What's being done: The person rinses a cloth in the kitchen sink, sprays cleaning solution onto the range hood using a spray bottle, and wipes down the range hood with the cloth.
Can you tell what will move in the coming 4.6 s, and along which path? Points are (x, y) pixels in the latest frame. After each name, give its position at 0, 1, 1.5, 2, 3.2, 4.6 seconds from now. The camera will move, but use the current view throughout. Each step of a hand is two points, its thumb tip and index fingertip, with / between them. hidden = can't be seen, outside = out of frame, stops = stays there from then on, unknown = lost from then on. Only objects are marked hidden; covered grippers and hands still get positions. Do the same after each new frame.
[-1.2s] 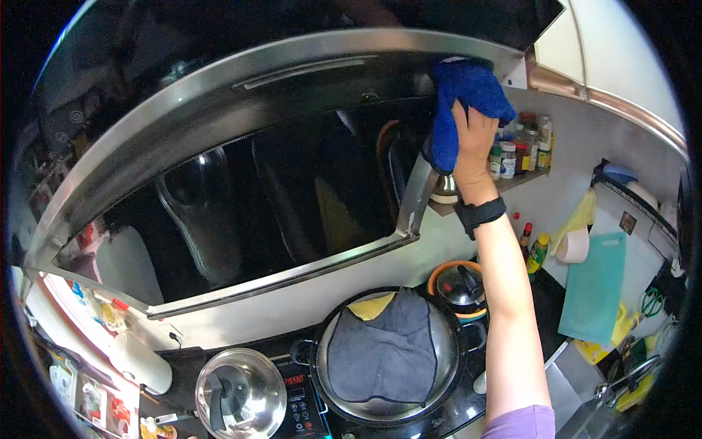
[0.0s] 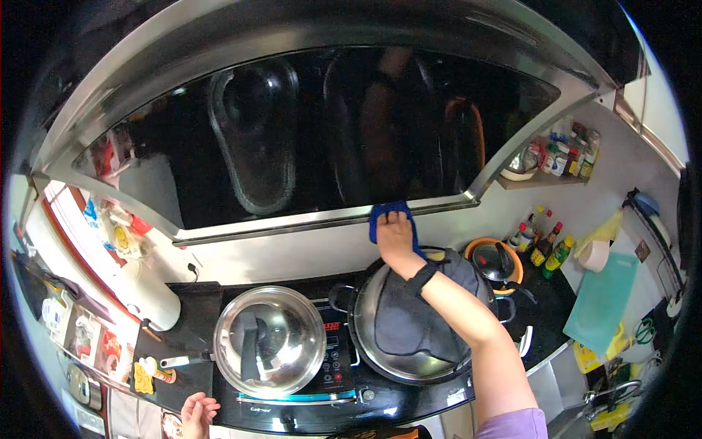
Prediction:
blue and grey cloth: (392, 217) (364, 227) (430, 220) (243, 244) (154, 225) (451, 141)
left hand: (198, 402)/(203, 394) (177, 398)/(182, 392) (190, 407)/(194, 403) (167, 415)/(171, 410) (145, 420)/(148, 417) (130, 200)/(92, 168)
right hand: (382, 224)/(384, 219) (372, 238)/(363, 225) (438, 230)/(435, 208) (247, 261)/(243, 238) (157, 240)/(150, 223) (408, 125)/(416, 119)

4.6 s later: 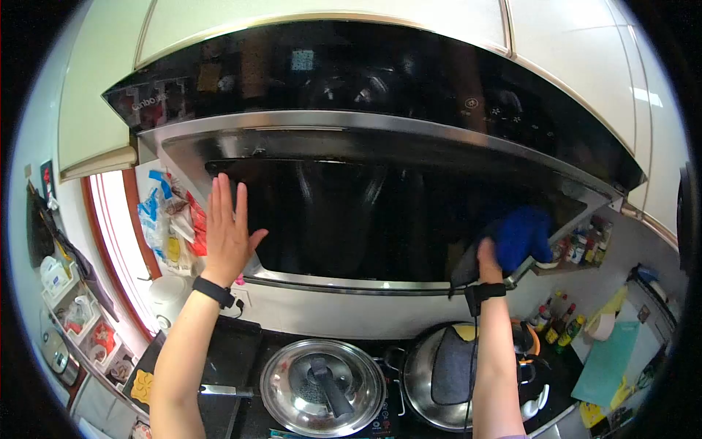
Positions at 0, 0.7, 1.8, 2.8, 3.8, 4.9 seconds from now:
blue and grey cloth: (516, 239) (217, 168) (227, 198) (250, 202) (197, 211) (340, 203)
left hand: (259, 227)/(242, 179) (220, 252)/(208, 205) (215, 156)/(216, 146) (237, 164)/(231, 140) (127, 189)/(138, 166) (337, 196)/(331, 137)
right hand: (490, 225)/(494, 221) (216, 187)/(197, 158) (257, 199)/(230, 153) (293, 186)/(283, 138) (279, 169)/(260, 148) (369, 195)/(360, 149)

